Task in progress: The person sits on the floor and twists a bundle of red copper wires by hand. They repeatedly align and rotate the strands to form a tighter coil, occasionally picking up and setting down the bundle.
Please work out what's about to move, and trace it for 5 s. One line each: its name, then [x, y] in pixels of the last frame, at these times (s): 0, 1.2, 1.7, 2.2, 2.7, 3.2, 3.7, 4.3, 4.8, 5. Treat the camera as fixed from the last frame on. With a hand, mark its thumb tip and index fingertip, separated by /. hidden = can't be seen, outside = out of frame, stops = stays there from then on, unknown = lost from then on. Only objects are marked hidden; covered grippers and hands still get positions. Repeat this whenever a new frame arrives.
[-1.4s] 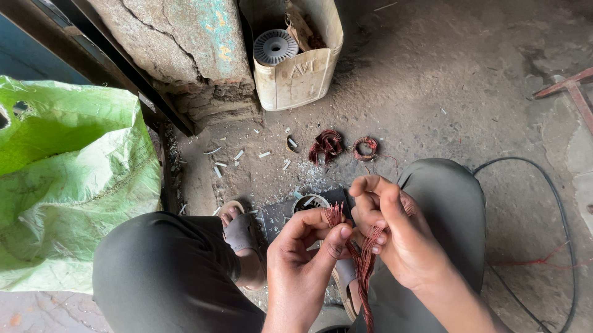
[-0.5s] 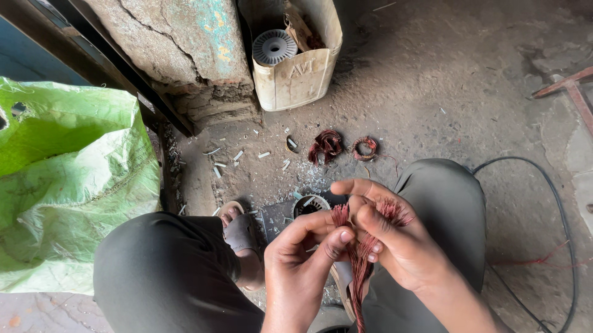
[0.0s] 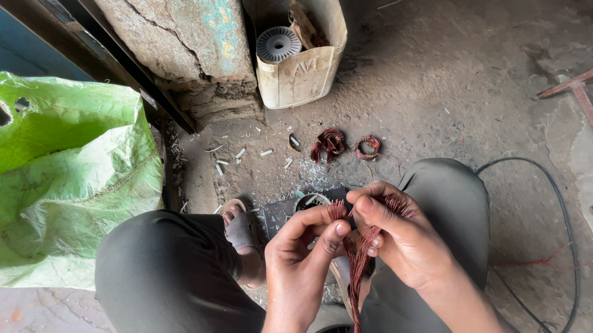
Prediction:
right hand: [369, 204]/[358, 202] [361, 217]/[347, 204] [365, 206]/[357, 205] [363, 207]/[354, 205] [360, 210]/[356, 208] [364, 200]/[359, 204] [373, 194]/[361, 196] [367, 205]/[362, 203] [371, 195]/[362, 200] [369, 200]/[353, 199]

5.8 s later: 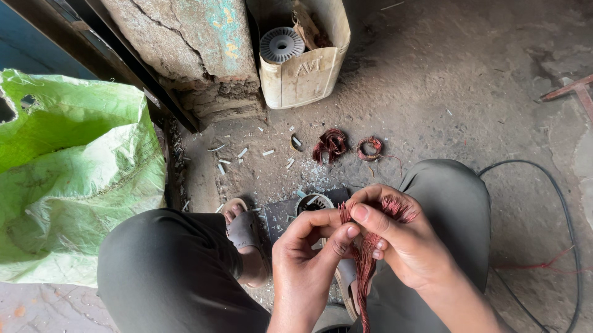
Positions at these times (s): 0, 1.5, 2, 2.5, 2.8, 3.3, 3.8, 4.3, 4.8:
left hand: [353, 230]/[349, 217] [350, 231]/[344, 221] [339, 224]/[338, 213] [341, 227]/[338, 219] [346, 229]/[343, 221] [341, 227]/[339, 217] [339, 225]/[339, 217] [340, 227]/[339, 218] [343, 227]/[340, 219]
right hand: [363, 211]/[356, 208] [363, 213]/[357, 212] [372, 194]/[363, 201] [373, 195]/[362, 200] [362, 215]/[347, 196] [362, 210]/[354, 201] [364, 213]/[354, 199] [361, 210]/[357, 202] [361, 215]/[350, 201]

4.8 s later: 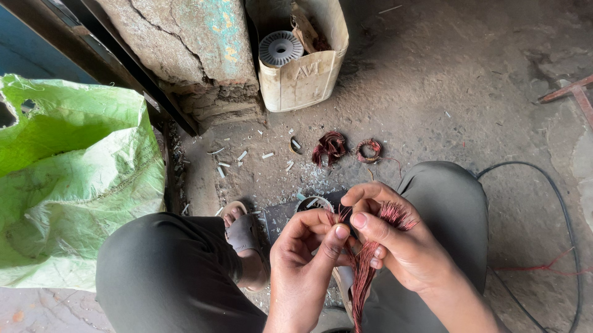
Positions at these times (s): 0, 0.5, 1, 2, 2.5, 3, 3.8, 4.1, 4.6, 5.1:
right hand: [359, 217]/[348, 204] [361, 219]/[351, 203] [363, 221]/[355, 205] [372, 202]/[366, 202] [372, 211]/[364, 206] [366, 208]/[352, 200] [365, 215]/[349, 203] [368, 214]/[354, 203] [367, 210]/[359, 205] [366, 219]/[347, 200]

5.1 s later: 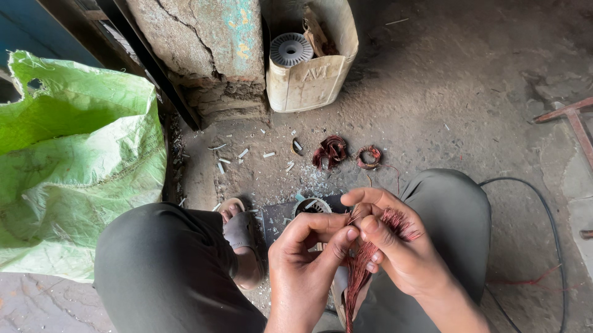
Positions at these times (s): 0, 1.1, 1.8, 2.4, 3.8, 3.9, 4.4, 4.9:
dark red copper wire bundle: [359, 265] [352, 225] [385, 238] [401, 266] [403, 149] [405, 188] stops
orange-red copper wire bundle: hidden hidden hidden hidden [424, 246] [419, 244] [444, 242] [358, 199]
left hand: [353, 234]/[346, 224] [331, 240]/[323, 239] [349, 234]/[338, 243] [332, 216]/[364, 232] [321, 178]/[317, 169] [313, 183]/[312, 177] [349, 221]/[334, 204] [316, 209]/[309, 199]
right hand: [368, 222]/[350, 202] [369, 232]/[372, 188] [374, 225]/[364, 243] [361, 250]/[357, 249] [425, 257]/[433, 249] [420, 255]/[427, 250] [439, 256]/[441, 260] [362, 222]/[364, 220]

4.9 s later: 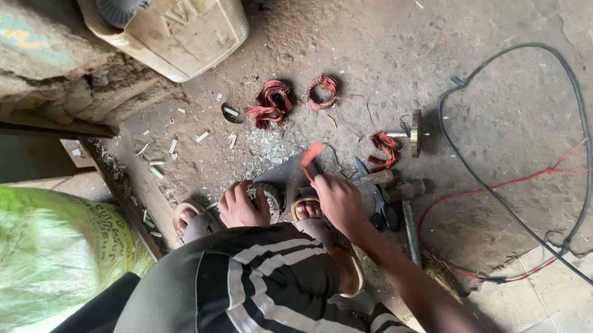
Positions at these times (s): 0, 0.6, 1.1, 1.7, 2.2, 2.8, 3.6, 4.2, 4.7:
orange-red copper wire bundle: [309, 165] [296, 174] [498, 249] [302, 295] [274, 261] [275, 270] [293, 240] [289, 243] [273, 282]
left hand: [262, 193]/[248, 185] [144, 220]/[158, 205] outside [268, 332]/[289, 278] [272, 279]/[255, 250] [277, 276]/[297, 246] [240, 266]/[225, 238] [158, 252]/[130, 233] [265, 308]/[283, 261]
right hand: [319, 192]/[322, 188] [305, 208]/[304, 200] outside/[451, 320] [341, 313]/[337, 302] [324, 296]/[318, 283] [319, 310]/[315, 295] [321, 291]/[325, 283] [320, 293]/[323, 278] [320, 320]/[314, 301]

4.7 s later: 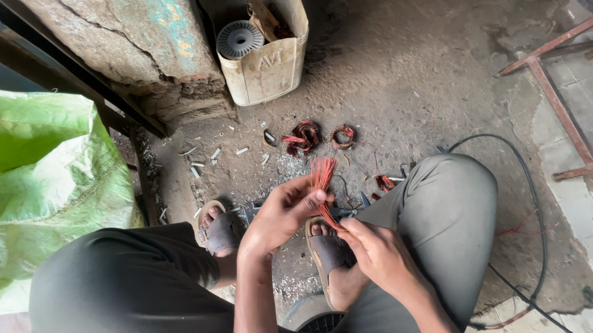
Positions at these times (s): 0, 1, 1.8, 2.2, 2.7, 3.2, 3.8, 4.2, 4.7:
orange-red copper wire bundle: [322, 196] [312, 183] [311, 178] [309, 180] [303, 192] [323, 217] [316, 212] [314, 213] [319, 215]
left hand: [326, 192]/[333, 180] [308, 178]/[308, 175] [291, 172]/[291, 162] [320, 179]/[309, 180] [305, 188]/[306, 179] [321, 200]/[320, 187] [307, 193]/[303, 177] [306, 195]/[300, 182] [316, 198]/[310, 183]
right hand: [347, 236]/[344, 223] [349, 211]/[343, 217] [315, 186]/[319, 192] [338, 223]/[334, 215] [329, 235]/[326, 222] [331, 187]/[323, 177] [341, 169]/[326, 166] [330, 172]/[326, 167] [326, 183]/[322, 174]

